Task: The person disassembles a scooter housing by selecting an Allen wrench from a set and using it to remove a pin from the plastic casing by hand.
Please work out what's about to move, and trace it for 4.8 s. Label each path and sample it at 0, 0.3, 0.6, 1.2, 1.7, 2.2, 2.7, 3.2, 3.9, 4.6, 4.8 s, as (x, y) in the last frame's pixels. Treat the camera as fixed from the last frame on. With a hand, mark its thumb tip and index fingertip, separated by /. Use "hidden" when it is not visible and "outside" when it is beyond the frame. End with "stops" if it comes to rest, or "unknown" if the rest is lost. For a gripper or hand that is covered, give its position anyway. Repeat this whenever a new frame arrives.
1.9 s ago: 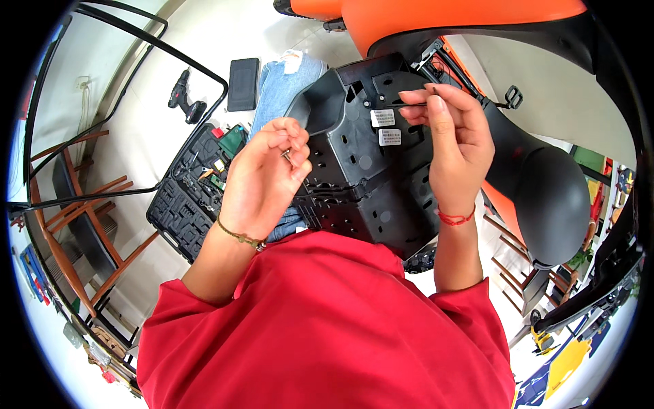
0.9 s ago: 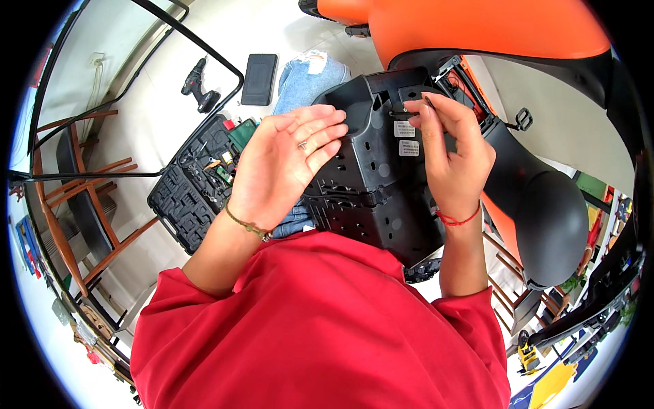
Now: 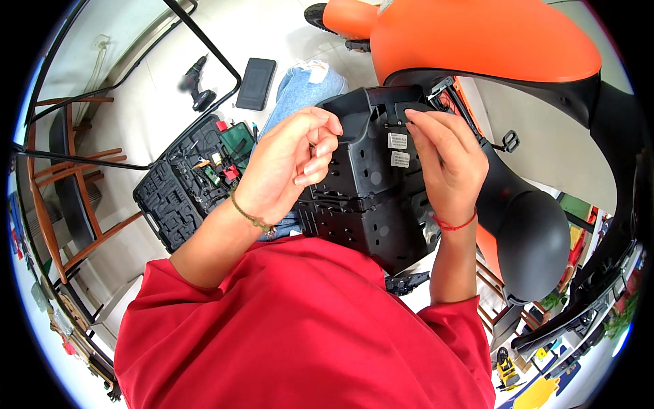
black Allen wrench: (403, 123) (396, 124) (394, 124) (401, 123) (404, 122) (404, 127) (410, 119) (412, 118) (402, 116) (414, 115) (401, 124)
left hand: (321, 116)/(333, 133) (325, 111)/(337, 130) (331, 106)/(356, 122) (334, 106)/(359, 118) (358, 94)/(367, 109) (360, 102)/(369, 116) (391, 113)/(395, 116) (397, 124)/(395, 116) (392, 126)/(392, 120) (391, 130)/(386, 125) (390, 131)/(382, 126)
right hand: (416, 129)/(417, 116) (417, 131)/(413, 119) (420, 130)/(413, 123) (427, 126)/(421, 108) (428, 117)/(417, 110) (427, 127)/(422, 118) (434, 117)/(426, 111) (424, 113)/(414, 115) (422, 127)/(411, 118) (435, 113)/(423, 98) (436, 97)/(416, 90)

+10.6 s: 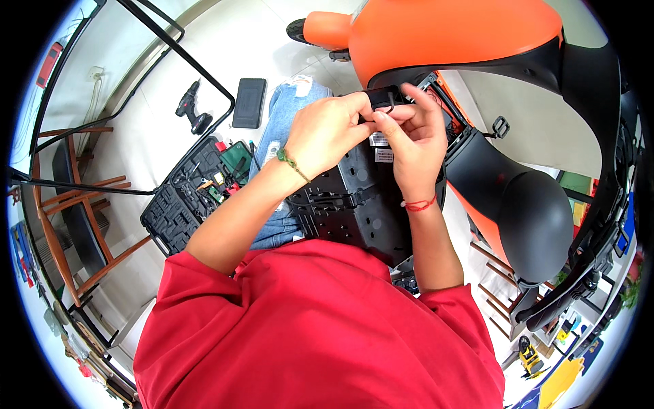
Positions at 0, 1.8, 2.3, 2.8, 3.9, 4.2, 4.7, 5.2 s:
black Allen wrench: (388, 108) (403, 118) (399, 120) (389, 118) (400, 114) (403, 112) (402, 121) hidden
left hand: (369, 126)/(369, 117) (345, 89)/(350, 93) (315, 95)/(324, 96) (368, 90)/(370, 101) (414, 111)/(384, 109) (417, 103)/(402, 100) (406, 118)/(404, 105) (413, 113)/(385, 112)
right hand: (383, 116)/(397, 91) (408, 119)/(408, 107) (394, 120)/(398, 103) (396, 126)/(400, 93) (387, 119)/(390, 117) stops

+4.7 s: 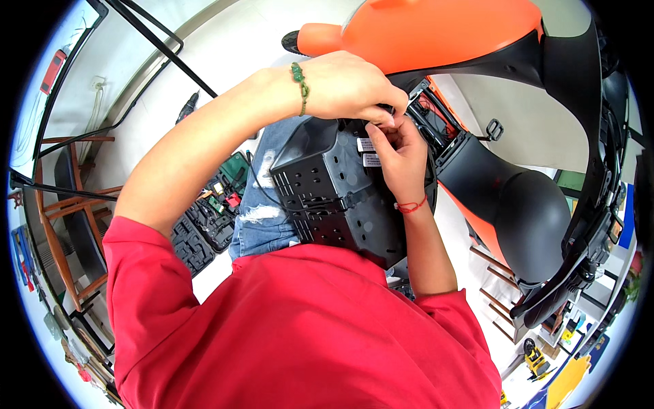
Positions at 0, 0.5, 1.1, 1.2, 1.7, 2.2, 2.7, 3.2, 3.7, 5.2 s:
left hand: (392, 122)/(390, 111) (400, 118)/(373, 118) (389, 134)/(387, 131) (388, 136)/(384, 131) (399, 115)/(384, 112) (399, 125)/(397, 114) (393, 126)/(375, 114) (403, 133)/(392, 123) (411, 124)/(385, 118) (402, 123)/(395, 122)

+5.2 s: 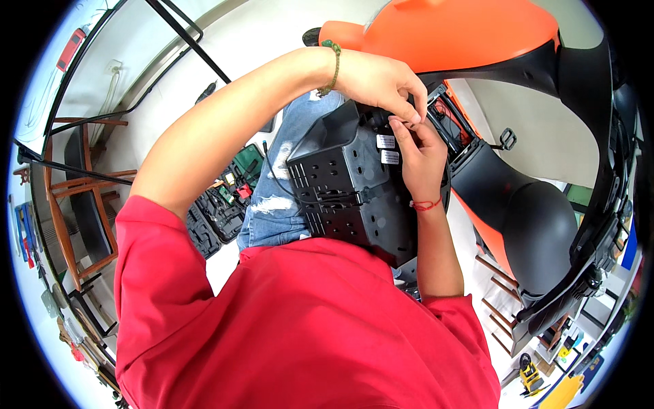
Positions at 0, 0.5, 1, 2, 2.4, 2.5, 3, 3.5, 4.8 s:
black Allen wrench: (408, 123) hidden hidden hidden hidden hidden hidden hidden (433, 129)
left hand: (421, 123)/(414, 122) (419, 136)/(409, 135) (427, 124)/(409, 120) (414, 121)/(397, 116) (428, 123)/(415, 114) (426, 132)/(415, 124) (424, 118)/(406, 111) (427, 123)/(414, 113) (385, 125)/(382, 119)
right hand: (396, 123)/(399, 123) (395, 126)/(397, 125) (397, 127)/(403, 125) (396, 127)/(400, 122) (399, 125)/(403, 124) (398, 124)/(403, 124) (394, 125)/(401, 122) (399, 125)/(400, 122) (436, 126)/(436, 112)

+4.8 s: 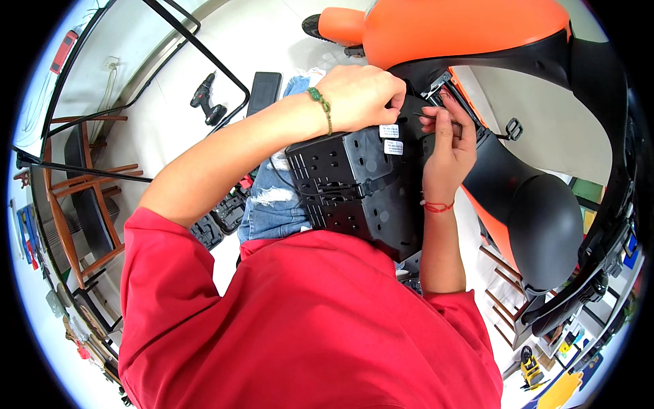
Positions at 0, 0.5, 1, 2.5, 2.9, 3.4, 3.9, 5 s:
black Allen wrench: (439, 118) (424, 153) (425, 187) hidden hidden (399, 207) (396, 202) (436, 199)
black retaining strap with white labels: (393, 154) (393, 154) (393, 154) (396, 156) (398, 155) (395, 155) (397, 156) (443, 165)
left hand: (389, 113)/(385, 106) (303, 92)/(311, 98) (291, 161)/(298, 165) (330, 207)/(333, 199) (335, 206)/(337, 199) (340, 208)/(338, 197) (334, 202)/(334, 195) (410, 242)/(407, 241)
right hand: (442, 114)/(443, 100) (447, 136)/(437, 123) (449, 164)/(431, 144) (386, 201)/(386, 197) (385, 202)/(386, 197) (364, 214)/(389, 176) (360, 205)/(385, 177) (417, 194)/(420, 169)

